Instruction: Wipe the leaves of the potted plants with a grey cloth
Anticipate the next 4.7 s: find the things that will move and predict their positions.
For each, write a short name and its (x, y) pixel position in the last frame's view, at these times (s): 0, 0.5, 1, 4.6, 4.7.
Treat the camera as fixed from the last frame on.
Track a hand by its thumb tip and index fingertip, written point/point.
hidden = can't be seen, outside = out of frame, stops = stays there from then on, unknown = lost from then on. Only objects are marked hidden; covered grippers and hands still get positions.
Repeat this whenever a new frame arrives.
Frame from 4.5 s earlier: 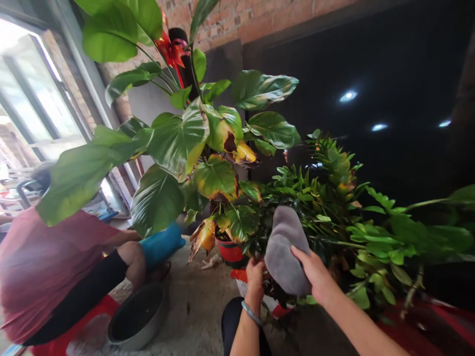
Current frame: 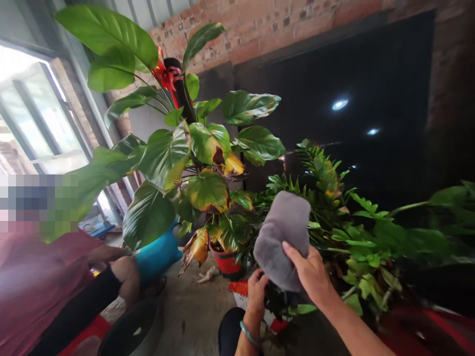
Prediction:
grey cloth: (283, 239) (285, 259) (292, 320) (279, 241) (285, 240)
right hand: (283, 246)/(283, 250) (288, 250)/(287, 254) (294, 294)/(293, 299) (280, 240)/(282, 241) (287, 239)/(289, 240)

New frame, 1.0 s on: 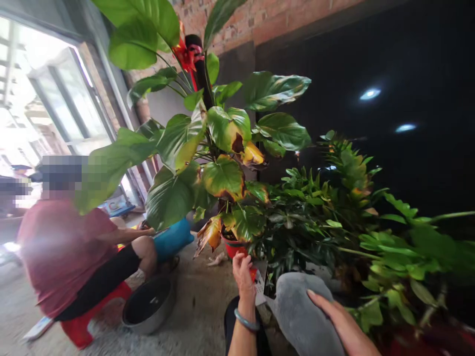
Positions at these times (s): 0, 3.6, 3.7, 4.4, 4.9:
grey cloth: (306, 314) (298, 236) (305, 235) (323, 275) (319, 262)
left hand: (249, 254)/(247, 255) (272, 255)/(272, 250) (273, 255)/(271, 250) (273, 259)/(275, 263) (273, 258)/(274, 265)
right hand: (310, 290)/(306, 295) (302, 235)/(302, 236) (308, 234)/(308, 236) (316, 264)/(327, 270) (320, 256)/(323, 258)

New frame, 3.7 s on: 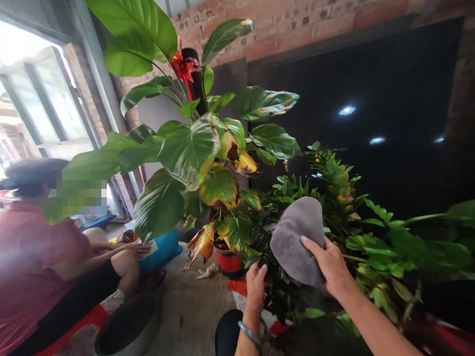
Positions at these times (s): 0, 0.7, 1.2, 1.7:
grey cloth: (298, 241) (316, 281) (313, 268) (296, 267)
left hand: (267, 264)/(265, 258) (267, 268)/(269, 272) (267, 266)/(268, 274) (267, 266)/(269, 270)
right hand: (301, 240)/(302, 242) (309, 270)/(320, 275) (313, 261)/(316, 263) (294, 258)/(296, 261)

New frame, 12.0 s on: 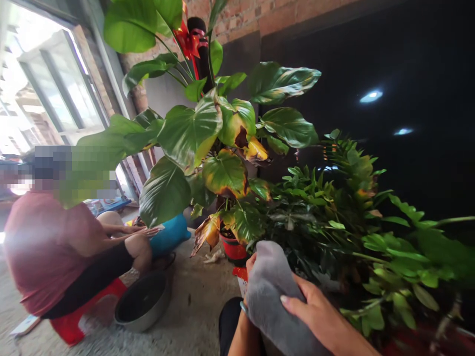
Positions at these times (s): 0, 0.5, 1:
grey cloth: (276, 300) (291, 297) (312, 294)
right hand: (284, 289)/(271, 275) (297, 283)/(289, 273) (315, 283)/(312, 279)

